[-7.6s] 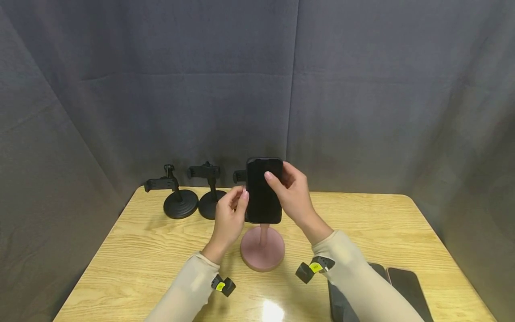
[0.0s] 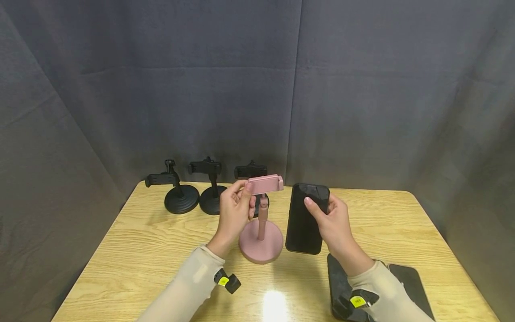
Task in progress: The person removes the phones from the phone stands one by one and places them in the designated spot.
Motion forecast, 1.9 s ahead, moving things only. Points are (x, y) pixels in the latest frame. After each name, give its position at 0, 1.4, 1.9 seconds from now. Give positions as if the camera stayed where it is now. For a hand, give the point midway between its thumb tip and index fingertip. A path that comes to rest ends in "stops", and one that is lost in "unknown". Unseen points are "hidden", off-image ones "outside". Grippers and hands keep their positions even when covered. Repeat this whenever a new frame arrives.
black smartphone: (307, 218) (314, 243) (318, 244)
pink phone stand: (262, 227) (276, 214) (281, 209)
left hand: (256, 184) (270, 168) (274, 164)
right hand: (303, 197) (308, 218) (311, 221)

